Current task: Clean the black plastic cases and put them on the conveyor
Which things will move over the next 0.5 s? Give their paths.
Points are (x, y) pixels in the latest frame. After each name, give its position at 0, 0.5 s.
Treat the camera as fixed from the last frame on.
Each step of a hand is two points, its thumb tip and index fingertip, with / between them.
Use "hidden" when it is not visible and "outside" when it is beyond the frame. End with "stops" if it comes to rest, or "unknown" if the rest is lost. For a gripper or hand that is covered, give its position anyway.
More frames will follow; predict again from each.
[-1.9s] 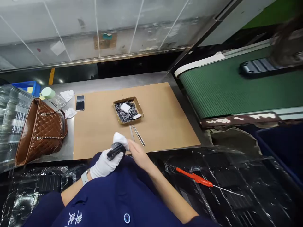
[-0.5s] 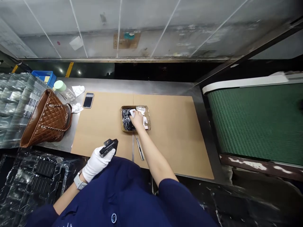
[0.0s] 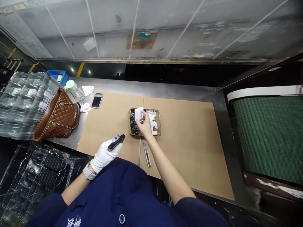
white sponge block: (139, 114) (128, 149)
right hand: (138, 121)/(139, 114) (127, 150)/(127, 144)

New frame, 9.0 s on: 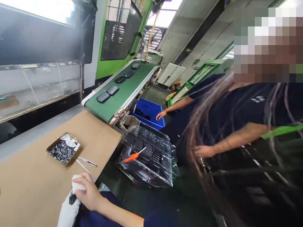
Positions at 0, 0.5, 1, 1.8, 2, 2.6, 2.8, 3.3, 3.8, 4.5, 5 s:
black ribbed plastic case: (72, 197) (74, 195) (76, 192) (65, 203) (65, 200) (63, 201) (63, 198) (59, 216) outside outside outside
white sponge block: (78, 183) (77, 181) (81, 176) (70, 186) (69, 182) (59, 189) (57, 188) (51, 207) (46, 221) (62, 181) (56, 189)
right hand: (77, 187)/(74, 178) (74, 186)/(74, 174) (79, 183)/(78, 179) (70, 190)/(69, 184) (68, 188)/(67, 183) (59, 195)/(59, 192) (59, 196)/(58, 194) (53, 216)/(51, 214) (48, 225)/(46, 221) (60, 183)/(62, 176) (55, 195)/(52, 183)

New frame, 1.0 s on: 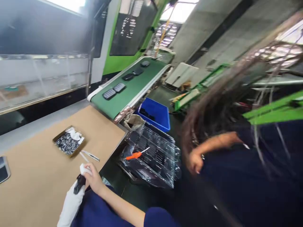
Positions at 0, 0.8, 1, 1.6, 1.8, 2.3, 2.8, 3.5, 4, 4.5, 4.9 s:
black ribbed plastic case: (80, 183) (69, 192) (69, 190) (67, 191) (67, 188) (63, 204) (56, 226) (44, 224) outside outside outside
white sponge block: (85, 169) (74, 178) (73, 173) (64, 179) (62, 177) (56, 195) (51, 207) (67, 172) (61, 179) (53, 224) outside
left hand: (80, 186)/(85, 188) (76, 187)/(77, 183) (74, 187)/(76, 185) (70, 189)/(73, 188) (71, 192)/(73, 193) (68, 199)/(70, 198) (64, 209)/(64, 205) (53, 216)/(48, 211) (45, 218)/(39, 215) (45, 224)/(39, 215) outside/(34, 224)
right hand: (83, 176)/(82, 171) (74, 181)/(73, 175) (73, 179)/(71, 174) (64, 184)/(63, 182) (63, 186)/(63, 184) (58, 203)/(55, 201) (53, 210)/(51, 207) (65, 173)/(67, 167) (60, 184)/(57, 173) outside outside

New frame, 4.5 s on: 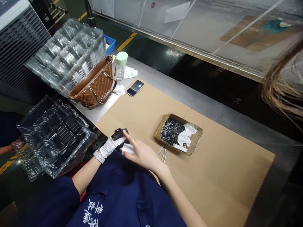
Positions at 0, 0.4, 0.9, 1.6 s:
black ribbed plastic case: (120, 134) (117, 133) (126, 149) (163, 176)
white sponge block: (128, 149) (125, 146) (140, 172) (183, 218)
left hand: (125, 140)/(128, 132) (120, 136)/(122, 130) (129, 152)/(129, 143) (170, 184)/(169, 172)
right hand: (126, 152)/(124, 131) (123, 149)/(121, 131) (138, 175)/(130, 150) (181, 223)/(178, 187)

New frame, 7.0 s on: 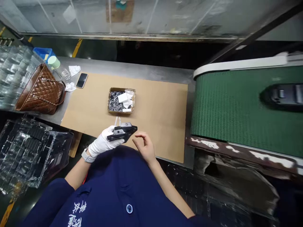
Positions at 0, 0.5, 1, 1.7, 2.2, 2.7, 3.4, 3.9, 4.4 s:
black ribbed plastic case: (120, 136) (171, 158) hidden hidden hidden hidden hidden hidden hidden
black ribbed plastic case: (126, 129) (174, 139) (155, 137) (129, 135) (101, 140) (96, 138) (104, 142) (106, 146) hidden
white wiping cloth: (128, 100) (128, 100) (128, 100) (128, 100) (128, 100) (127, 96) (125, 96) (129, 110) (108, 137)
left hand: (127, 139)/(129, 129) (168, 149)/(168, 138) unknown
right hand: (131, 138)/(131, 136) (180, 172)/(181, 167) outside (140, 135)/(134, 131) (111, 114)/(112, 114) (123, 97)/(125, 96) (128, 99)/(129, 99) (133, 104)/(134, 108) (108, 152)/(103, 153)

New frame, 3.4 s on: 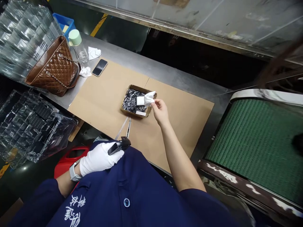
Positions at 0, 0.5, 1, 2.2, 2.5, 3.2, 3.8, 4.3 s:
black ribbed plastic case: (119, 146) (121, 150) hidden (125, 166) (122, 168) (126, 164) (126, 149) (124, 146)
white wiping cloth: (150, 98) (152, 116) (128, 144) (132, 161) (133, 163) (131, 156) (138, 144) (135, 140)
left hand: (123, 151)/(126, 151) (124, 155)/(125, 158) (130, 165)/(133, 161) (131, 170)/(131, 171) (132, 169)/(134, 166) (132, 168)/(131, 168) (130, 152)/(130, 149) (131, 150)/(131, 149)
right hand: (151, 102)/(152, 103) (160, 111)/(158, 115) (126, 161)/(120, 161) (133, 160)/(129, 161) (125, 166)/(132, 163) (133, 147)/(133, 158) (143, 141)/(133, 142) (130, 142)/(133, 141)

